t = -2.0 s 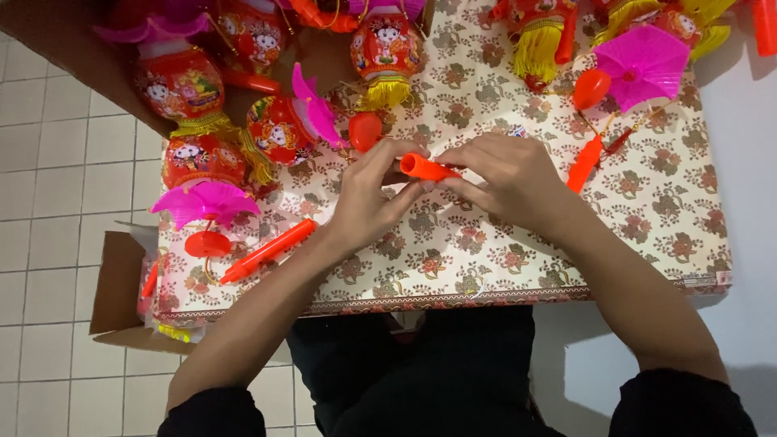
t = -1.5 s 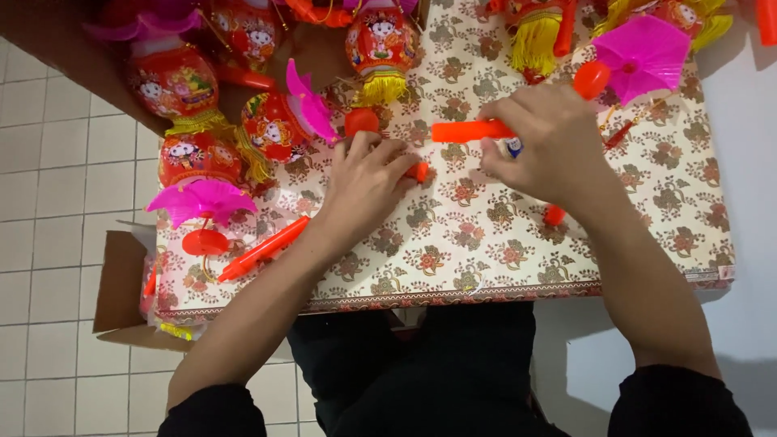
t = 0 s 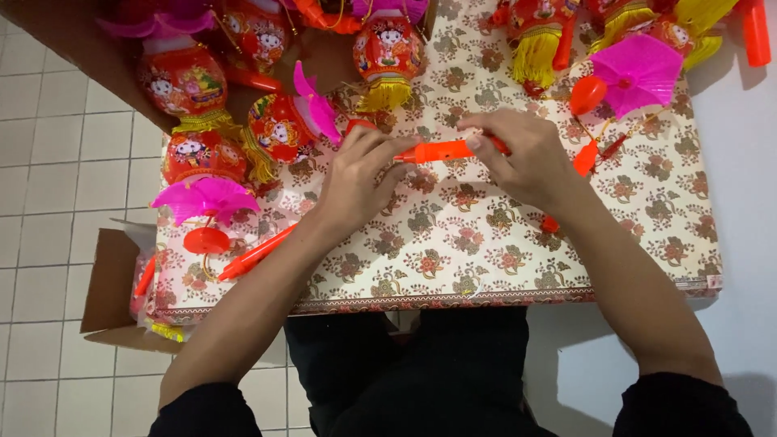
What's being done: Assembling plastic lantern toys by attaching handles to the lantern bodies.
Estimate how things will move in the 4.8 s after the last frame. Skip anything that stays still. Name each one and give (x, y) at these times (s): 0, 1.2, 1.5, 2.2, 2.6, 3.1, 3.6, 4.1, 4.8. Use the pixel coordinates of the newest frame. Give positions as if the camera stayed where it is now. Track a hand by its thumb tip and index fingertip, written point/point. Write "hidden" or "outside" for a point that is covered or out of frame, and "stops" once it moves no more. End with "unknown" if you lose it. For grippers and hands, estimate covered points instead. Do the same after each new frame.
red lantern with pink roof and yellow tassel: (285, 126) (285, 126) (285, 126) (285, 126) (285, 126) (306, 115) (354, 113) (397, 141) (403, 139)
orange plastic handle tube: (452, 149) (452, 57) (442, 101) (370, 160) (405, 168) (438, 142) (438, 144) (432, 166) (446, 157)
small orange handle cap: (409, 154) (395, 149) (392, 146) (405, 160) (418, 153) (454, 108) (465, 98) hidden hidden
left hand: (413, 165)/(416, 143) (392, 152)/(399, 131) (397, 155)/(401, 134) (408, 169)/(409, 148) (393, 153)/(390, 143) (352, 132)/(300, 63) (374, 151)/(335, 113) (403, 177)/(387, 124) (409, 172)/(387, 130)
right hand: (472, 134)/(461, 127) (480, 140)/(472, 141) (468, 132)/(458, 143) (437, 172)/(432, 153) (451, 164)/(447, 146) (486, 135)/(478, 116) (482, 127)/(475, 95) (444, 165)/(460, 122) (432, 175)/(440, 172)

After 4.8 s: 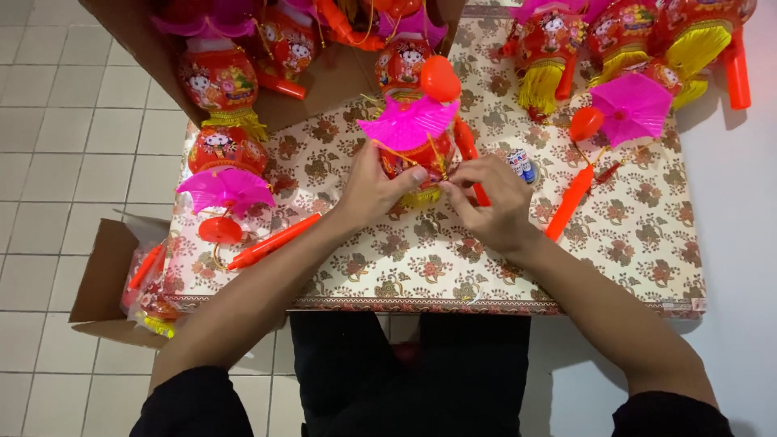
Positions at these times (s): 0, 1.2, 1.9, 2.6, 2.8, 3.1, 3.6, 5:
red lantern with pink roof and yellow tassel: (415, 148) (428, 147) (414, 137) (412, 137) (407, 134) (421, 147) (423, 158) (394, 179)
left hand: (422, 176)/(403, 137) (423, 173)/(418, 131) (413, 163)/(399, 124) (405, 158)/(396, 123) (400, 154)/(396, 120) (398, 158)/(408, 133) (396, 163)/(414, 135) (353, 163)/(367, 157)
right hand: (443, 182)/(450, 179) (449, 178)/(449, 176) (427, 207)/(425, 201) (428, 206)/(430, 206) (446, 192)/(448, 190) (480, 161)/(479, 143) (480, 163)/(475, 161) (453, 191)/(444, 178)

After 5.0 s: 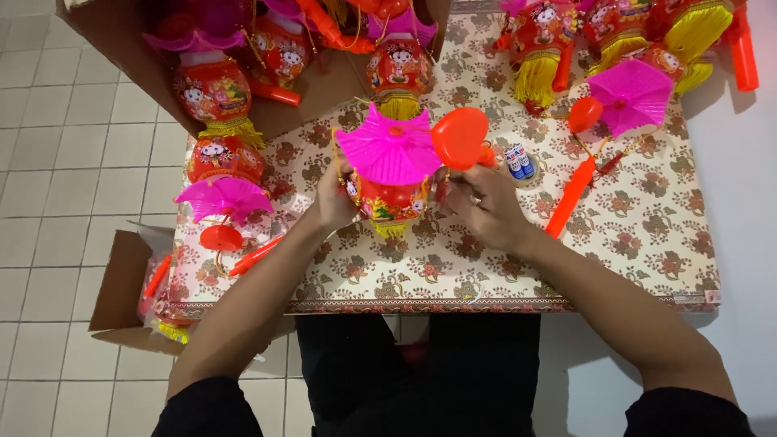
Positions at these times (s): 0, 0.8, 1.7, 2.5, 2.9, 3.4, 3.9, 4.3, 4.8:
red lantern with pink roof and yellow tassel: (391, 180) (387, 162) (431, 170) (501, 136) (493, 142) (461, 158) (460, 165) (464, 162) (471, 151)
left hand: (347, 165)/(361, 159) (356, 132)/(388, 137) (398, 162)/(409, 143) (416, 182)/(421, 177) (410, 164)/(405, 147) (424, 192)/(422, 173) (421, 197)/(431, 200) (437, 212)/(445, 213) (440, 219)/(438, 213)
right hand: (447, 188)/(437, 176) (453, 179)/(453, 169) (436, 208)/(433, 144) (544, 161)/(522, 109) (530, 152)/(507, 113) (499, 180)/(476, 134) (508, 191)/(478, 141) (511, 185)/(485, 146) (517, 171)/(497, 145)

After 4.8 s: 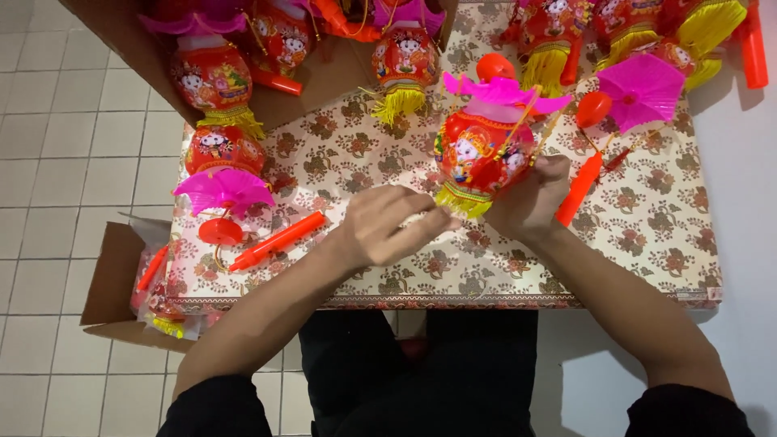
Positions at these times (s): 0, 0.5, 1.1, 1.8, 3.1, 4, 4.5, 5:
red lantern with pink roof and yellow tassel: (483, 148) (467, 146) (469, 146) (466, 142) (465, 129) (471, 126) (501, 102) (473, 129)
left hand: (451, 217)/(448, 212) (440, 190)/(434, 189) (438, 191)/(438, 193) (407, 151)/(404, 128) (449, 189)/(422, 132) (441, 178)/(445, 173) (446, 182)/(444, 186) (452, 182)/(443, 202)
right hand: (530, 169)/(510, 142) (507, 175)/(483, 132) (513, 167)/(490, 135) (504, 162)/(485, 113) (479, 170)/(496, 102) (479, 176)/(505, 109) (508, 146)/(538, 100) (463, 175)/(500, 116)

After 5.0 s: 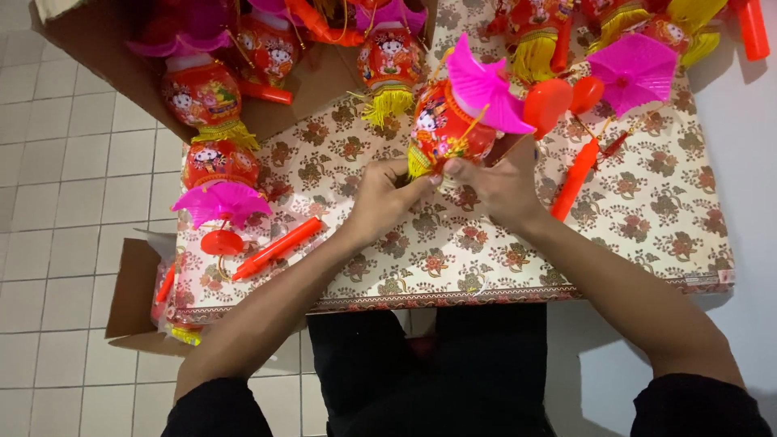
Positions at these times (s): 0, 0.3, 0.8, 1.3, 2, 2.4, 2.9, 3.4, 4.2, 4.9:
red lantern with pink roof and yellow tassel: (456, 124) (488, 97) (449, 133) (406, 132) (388, 130) (386, 130) (396, 153) (361, 137) (500, 29) outside
orange plastic handle tube: (529, 108) (529, 108) (529, 108) (526, 128) (452, 153) (454, 149) (476, 166) (474, 120) (553, 91) hidden
left hand: (441, 179)/(432, 199) (437, 183)/(436, 195) (438, 192)/(410, 113) (423, 182)/(387, 115) (398, 164)/(371, 113) (396, 162)/(380, 116) (401, 194)/(399, 133) (348, 183)/(354, 113) (534, 64)/(467, 27) (660, 1)/outside
right hand: (451, 171)/(483, 109) (481, 143)/(516, 84) (431, 176)/(476, 95) (458, 158)/(450, 120) (413, 213)/(405, 220) (416, 200)/(412, 215) (435, 179)/(423, 210) (432, 175)/(472, 159) (602, 63)/(585, 49) outside

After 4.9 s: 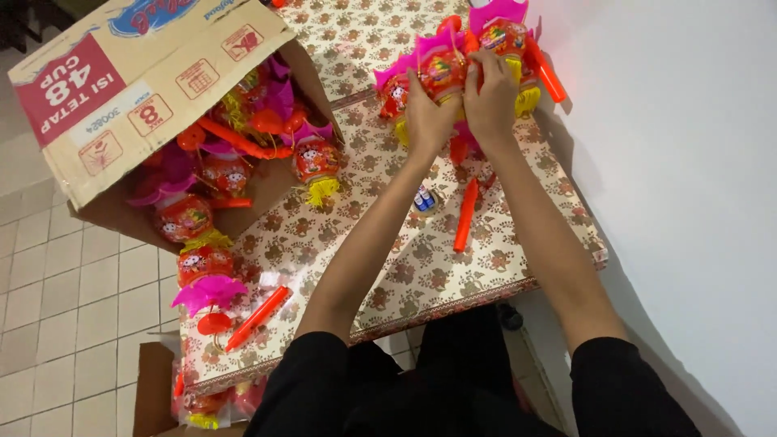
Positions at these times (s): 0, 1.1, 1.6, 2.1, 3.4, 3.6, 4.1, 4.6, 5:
red lantern with pink roof and yellow tassel: (442, 70) (439, 94) stops
red lantern with pink roof and yellow tassel: (317, 159) (308, 165) (311, 155) (357, 151) (382, 142) (379, 149) (371, 165) (362, 159) (353, 156)
orange plastic handle tube: hidden hidden hidden (297, 193) (312, 201) (318, 200) (331, 220) (328, 216) (341, 209)
left hand: (460, 94)/(416, 64) (276, 194)/(285, 190) (294, 188)/(267, 161) (261, 187)/(304, 181) (314, 207)/(312, 194) (317, 203)/(321, 210) (329, 231)/(325, 222) (309, 220)/(321, 199) (342, 214)/(331, 205)
right hand: (474, 65)/(471, 54) (312, 190)/(329, 146) (305, 172)/(313, 128) (357, 129)/(345, 127) (394, 112)/(385, 120) (389, 123)/(383, 131) (379, 136)/(376, 151) (373, 146)/(377, 132) (345, 212)/(345, 196)

